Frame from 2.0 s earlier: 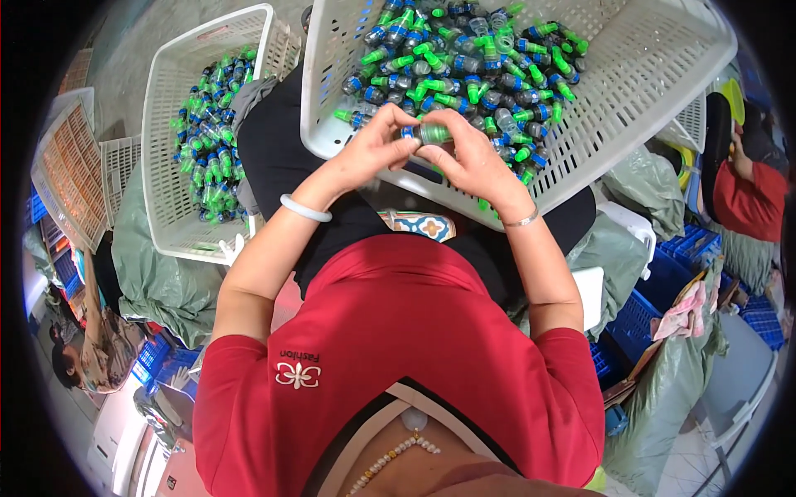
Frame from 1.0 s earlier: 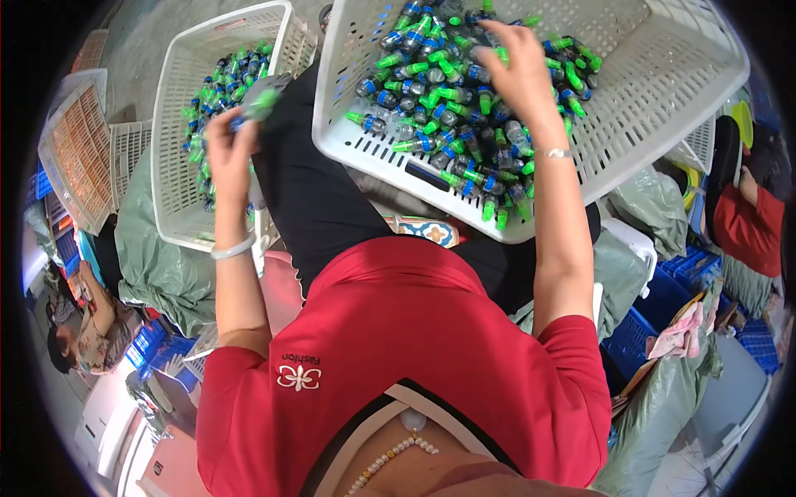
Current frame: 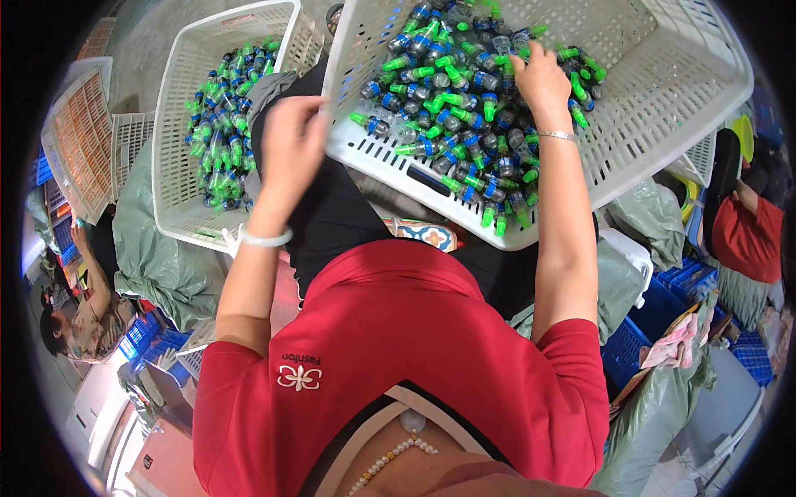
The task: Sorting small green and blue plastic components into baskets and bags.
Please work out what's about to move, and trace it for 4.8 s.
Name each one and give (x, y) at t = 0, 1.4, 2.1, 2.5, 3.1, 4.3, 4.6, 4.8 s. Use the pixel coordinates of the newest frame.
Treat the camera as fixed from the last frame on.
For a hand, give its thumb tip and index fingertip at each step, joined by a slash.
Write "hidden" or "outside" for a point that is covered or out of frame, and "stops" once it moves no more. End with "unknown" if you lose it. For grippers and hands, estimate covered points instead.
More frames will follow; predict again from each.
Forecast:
small bottle with green tip and blue band: hidden (408, 152) (255, 102) hidden hidden hidden hidden hidden
white cut-jug scoop: (582, 319) (582, 319) (582, 319) (576, 334) (594, 346) (514, 113) stops
green woven sack: (616, 283) (616, 283) (616, 283) (616, 283) (616, 283) (574, 316) (594, 349) (610, 379)
large white perforated basket: (529, 99) (529, 99) (515, 141) (556, 132) stops
left hand: (323, 115)/(320, 98) (401, 160)/(405, 143) (260, 119)/(244, 101) (409, 158)/(416, 143) (535, 308)/(540, 304) (451, 177)/(455, 181) (584, 301)/(591, 268) (609, 317)/(622, 291)
right hand: (513, 60)/(532, 52) (414, 157)/(429, 144) (477, 227)/(487, 216) (550, 326)/(562, 326) (568, 357)/(576, 361) (576, 285)/(571, 280) (642, 307)/(648, 300) (635, 325)/(640, 316)

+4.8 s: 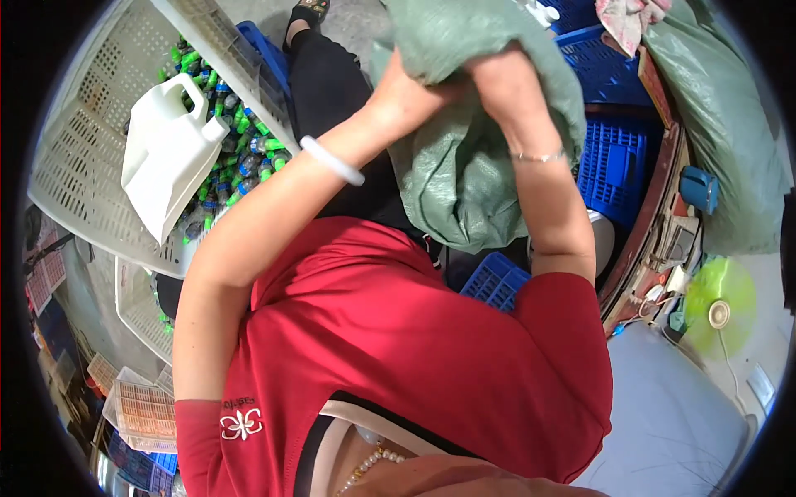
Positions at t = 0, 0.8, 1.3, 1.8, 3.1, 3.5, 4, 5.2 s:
white cut-jug scoop: (170, 149) (170, 149) (170, 149) (170, 149) (170, 149) (170, 149) (170, 149) (283, 115)
green woven sack: (479, 130) (441, 135) (502, 138) (501, 76) (481, 78) (500, 102) (491, 90) (445, 111)
left hand: (459, 70)/(438, 34) (364, 67)/(362, 58) (450, 113)/(450, 76) (416, 45)/(437, 45) (405, 37)/(394, 45) (425, 39)/(406, 14) (428, 169)/(428, 138) (235, 265)/(233, 260)
right hand: (508, 32)/(499, 18) (487, 86)/(480, 71) (596, 51)/(573, 32) outside (467, 100)/(464, 81) (505, 163)/(508, 144) (511, 17)/(524, 11) (419, 99)/(398, 88)

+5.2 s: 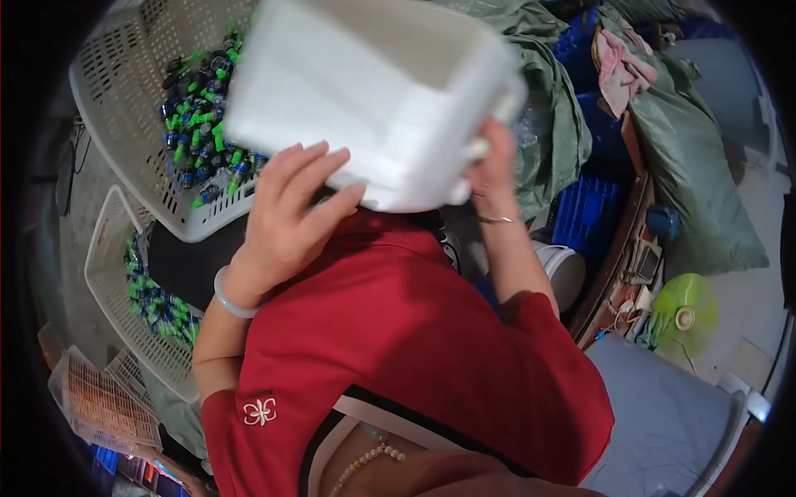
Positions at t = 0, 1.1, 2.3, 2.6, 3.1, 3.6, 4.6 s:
white cut-jug scoop: (373, 99) (516, 156) (496, 135) (504, 154) (532, 119) (526, 133) (471, 138)
large white perforated basket: (187, 106) (218, 83) (213, 72) stops
bunch of clear plastic caps: hidden hidden (501, 114) (508, 127) (546, 106) (544, 120) (481, 110)
left hand: (326, 202)/(343, 188) (277, 178)/(281, 167) (266, 185)/(269, 176) (273, 188)/(276, 178) (275, 195)/(277, 184) (278, 196)/(280, 185) (254, 107)/(250, 93)
right hand: (486, 117)/(468, 107) (538, 162)/(534, 166) (486, 171)/(487, 164) (502, 196)/(499, 187) (535, 158)/(530, 146) (523, 175)/(518, 162) (495, 195)/(474, 183)

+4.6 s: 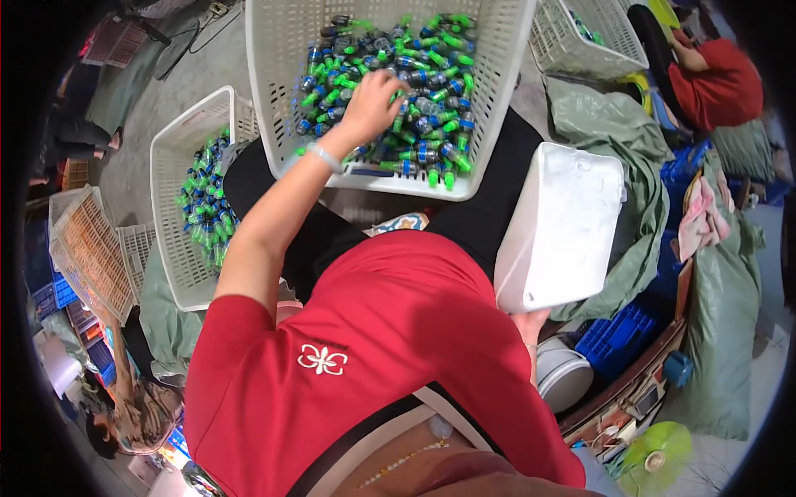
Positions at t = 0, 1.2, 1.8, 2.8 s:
white cut-jug scoop: (560, 226) (524, 66) (451, 5) hidden
bunch of clear plastic caps: (575, 205) (517, 48) (383, 58) (383, 58)
left hand: (400, 100)/(402, 86) (419, 98)/(421, 87) (374, 142)/(375, 118) (287, 444)/outside
right hand: (554, 284)/(541, 265) (605, 123)/(587, 111) outside (597, 202)/(601, 197)

